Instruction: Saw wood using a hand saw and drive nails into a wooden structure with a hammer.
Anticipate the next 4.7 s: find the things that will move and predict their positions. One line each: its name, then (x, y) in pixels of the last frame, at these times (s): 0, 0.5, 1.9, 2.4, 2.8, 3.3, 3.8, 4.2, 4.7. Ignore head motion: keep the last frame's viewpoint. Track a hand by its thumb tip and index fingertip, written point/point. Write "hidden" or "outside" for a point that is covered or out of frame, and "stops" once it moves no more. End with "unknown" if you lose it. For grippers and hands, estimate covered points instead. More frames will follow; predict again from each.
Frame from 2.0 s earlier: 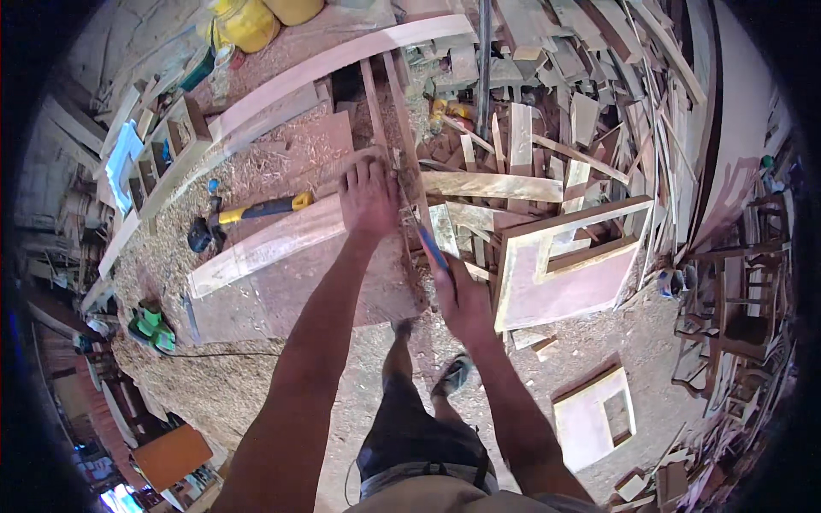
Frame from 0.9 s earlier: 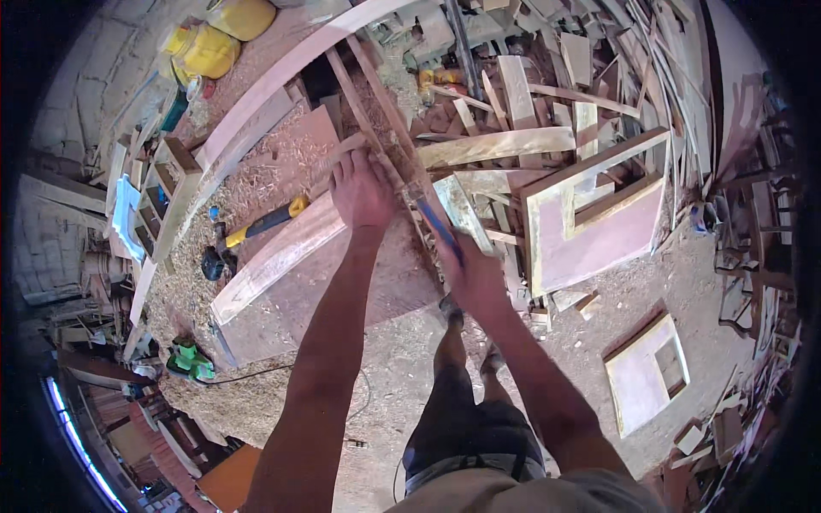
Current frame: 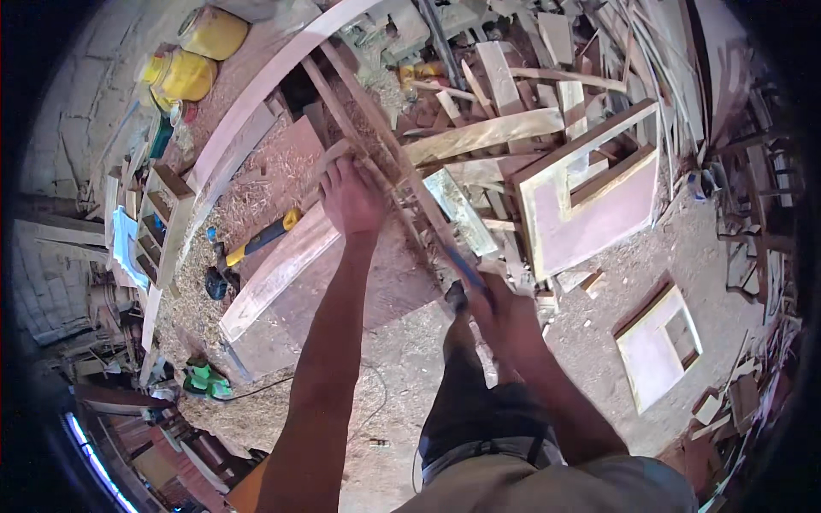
hand saw with orange and blue handle: (430, 231) (422, 225) (451, 219) (454, 233) (469, 240) (457, 217) (418, 175) (420, 176) (406, 158)
left hand: (359, 165)/(349, 160) (359, 163)/(350, 160) (383, 151)/(374, 147) (334, 141)/(334, 149) (329, 172)/(315, 169) stops
right hand: (470, 292)/(476, 276) (457, 281)/(466, 262) (514, 273)/(494, 285) (518, 281)/(503, 305) (548, 287)/(528, 314) (532, 251)/(517, 288) (484, 212)/(485, 252) (486, 211)/(480, 248) (478, 193)/(472, 229)

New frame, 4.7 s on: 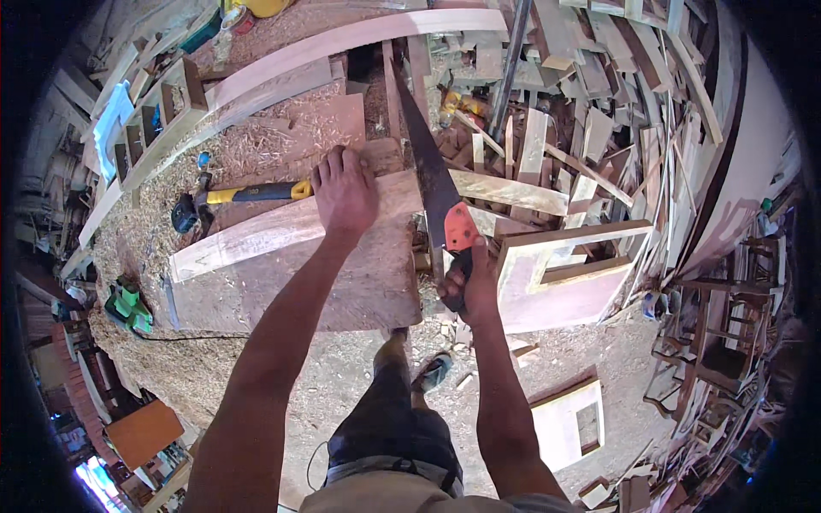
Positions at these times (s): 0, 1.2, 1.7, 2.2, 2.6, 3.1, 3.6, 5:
hand saw with orange and blue handle: (439, 186) (437, 181) (436, 193) (457, 172) (543, 257) (455, 253) (441, 240) (429, 222)
left hand: (362, 164)/(351, 154) (360, 164)/(350, 157) (360, 166)/(351, 161) (366, 165)/(352, 155) (424, 181)/(396, 161) (401, 165)/(387, 156) (410, 170)/(393, 158) (397, 175)/(384, 165)
right hand: (489, 248)/(468, 275) (481, 246)/(458, 260) (482, 253)/(461, 274) (512, 244)/(485, 268) (531, 346)/(537, 341) (475, 332)/(475, 318) (473, 318)/(468, 302) (443, 280)/(450, 259)

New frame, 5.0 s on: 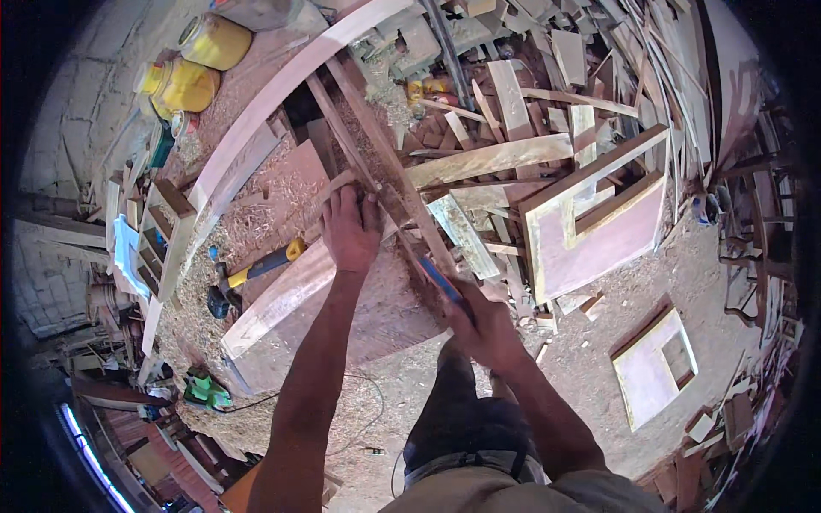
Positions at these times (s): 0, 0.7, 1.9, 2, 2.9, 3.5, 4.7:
hand saw with orange and blue handle: (404, 240) (389, 218) (625, 356) (633, 376) (624, 383) (605, 428) (334, 207)
curved wooden plank: (298, 281) (303, 281) (300, 295) (282, 327) outside (342, 373) (367, 345)
left hand: (371, 200)/(356, 195) (362, 194)/(354, 196) (411, 245)/(390, 201) (402, 287)/(377, 236) unknown
right hand: (436, 291)/(440, 266) (429, 284)/(434, 257) (627, 390)/(620, 388) (631, 404)/(622, 401) (623, 412)/(618, 406) (613, 449)/(609, 448) (405, 278)/(366, 252)

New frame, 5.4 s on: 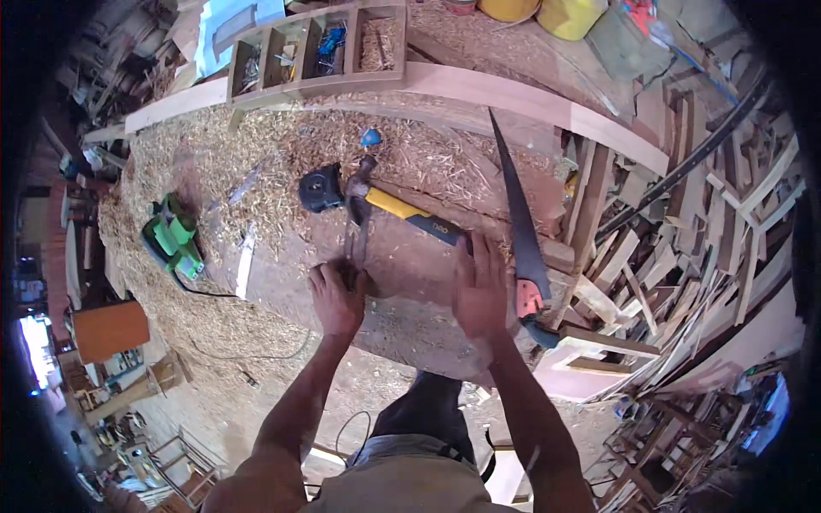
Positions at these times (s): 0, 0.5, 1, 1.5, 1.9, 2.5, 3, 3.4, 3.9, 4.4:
curved wooden plank: hidden hidden (401, 433) (380, 378) (383, 342) (398, 350) (397, 353) (396, 355) (405, 360) (412, 380)
yellow and black claw hammer: (413, 215) (443, 242) (515, 458) (483, 468) (470, 472) (463, 476) (478, 467) (479, 471) (468, 499) (469, 512)
slotted metal plane blade: (355, 244) (329, 291) (405, 423) (452, 382) hidden hidden hidden hidden hidden hidden
left hand: (365, 277)/(338, 263) (318, 303)/(315, 302) (384, 415)/(384, 412) (454, 383)/(454, 376) (452, 364)/(456, 354) (450, 387)/(453, 379) (460, 366)/(468, 357) (465, 376)/(468, 368) (473, 386)/(483, 377) (472, 385)/(488, 378)
right hand: (458, 274)/(461, 238) (467, 306)/(479, 289) (495, 463)/(499, 461) (465, 468)/(466, 471) (455, 478)/(456, 478) (448, 484)/(448, 484) (461, 471)/(460, 471) (462, 475)/(460, 478) (455, 496)/(455, 499) (457, 510)/(454, 512)

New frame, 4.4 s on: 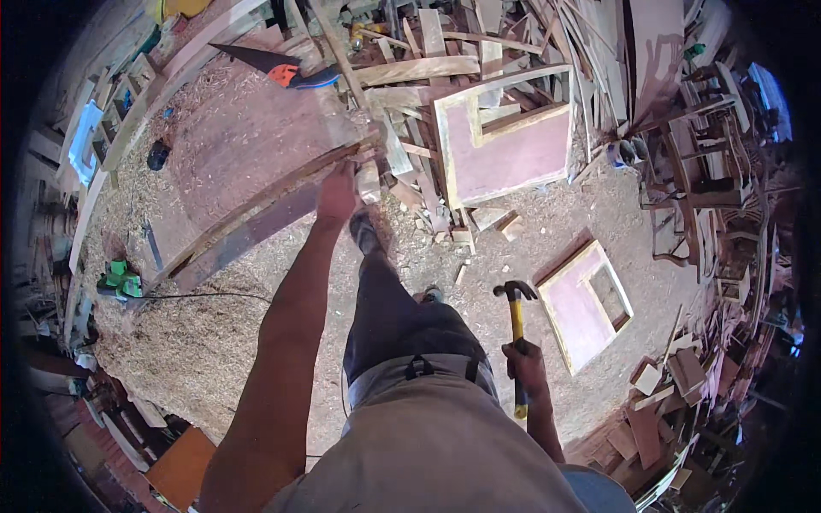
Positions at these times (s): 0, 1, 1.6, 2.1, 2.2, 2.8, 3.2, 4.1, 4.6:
curved wooden plank: (263, 200) (246, 192) (245, 203) stops
yellow and black claw hammer: (517, 336) (482, 251) (473, 232) (464, 186) (467, 180) (452, 82) (399, 117) (438, 109) (398, 146)
slotted metal plane blade: hidden (318, 152) (324, 153) (348, 138) (348, 137) (353, 147) (355, 152) (355, 152) (347, 162)
left hand: (352, 184)/(354, 164) (324, 153)/(330, 149) (338, 172)/(340, 166) (358, 157)/(358, 156) (358, 159)/(357, 156) stops
right hand: (505, 347)/(508, 355) (469, 263)/(475, 271) (466, 247)/(473, 260) (452, 203)/(465, 203) (454, 192)/(467, 194) (411, 111)/(426, 98) (413, 142)/(412, 119) (419, 126)/(424, 99) (406, 149)/(409, 133)

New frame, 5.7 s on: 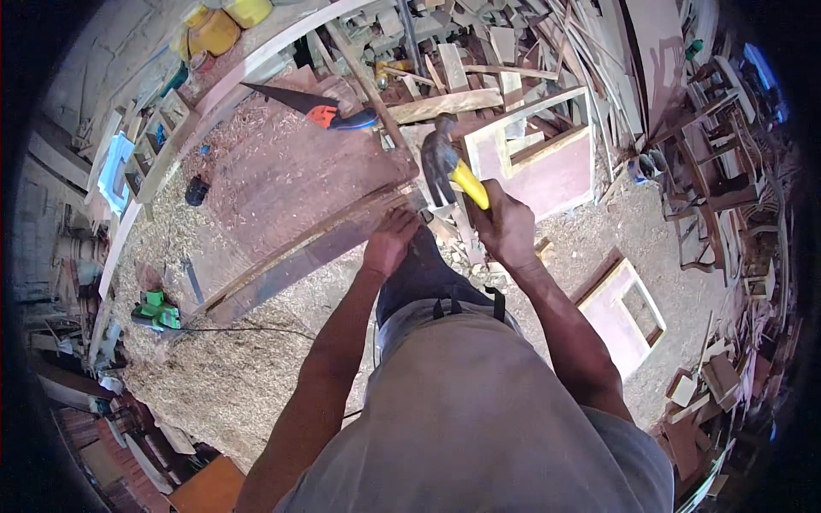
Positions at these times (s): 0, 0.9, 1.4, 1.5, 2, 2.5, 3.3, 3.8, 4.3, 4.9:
yellow and black claw hammer: (470, 185) (465, 138) (422, 166) (438, 174) (458, 177) (483, 156) (442, 157) (469, 130) (475, 141) (452, 190)
slotted metal plane blade: (416, 215) (373, 189) (375, 199) (378, 200) (372, 178) (386, 177) (393, 190) (392, 188) (393, 192) (394, 199)
left hand: (409, 227)/(419, 216) (382, 204)/(382, 196) (381, 214)/(377, 208) (382, 215)/(377, 209) (385, 194)/(387, 188) (396, 193)/(395, 189) (394, 205)/(392, 199) stops
right hand: (477, 206)/(483, 195) (453, 149)/(459, 143) (441, 194)/(440, 176) (438, 187)/(437, 169) (468, 190)/(469, 177) (476, 179)/(478, 160) (461, 182)/(464, 162) (470, 161)/(478, 141) (465, 166)/(471, 150) (461, 200)/(460, 184)

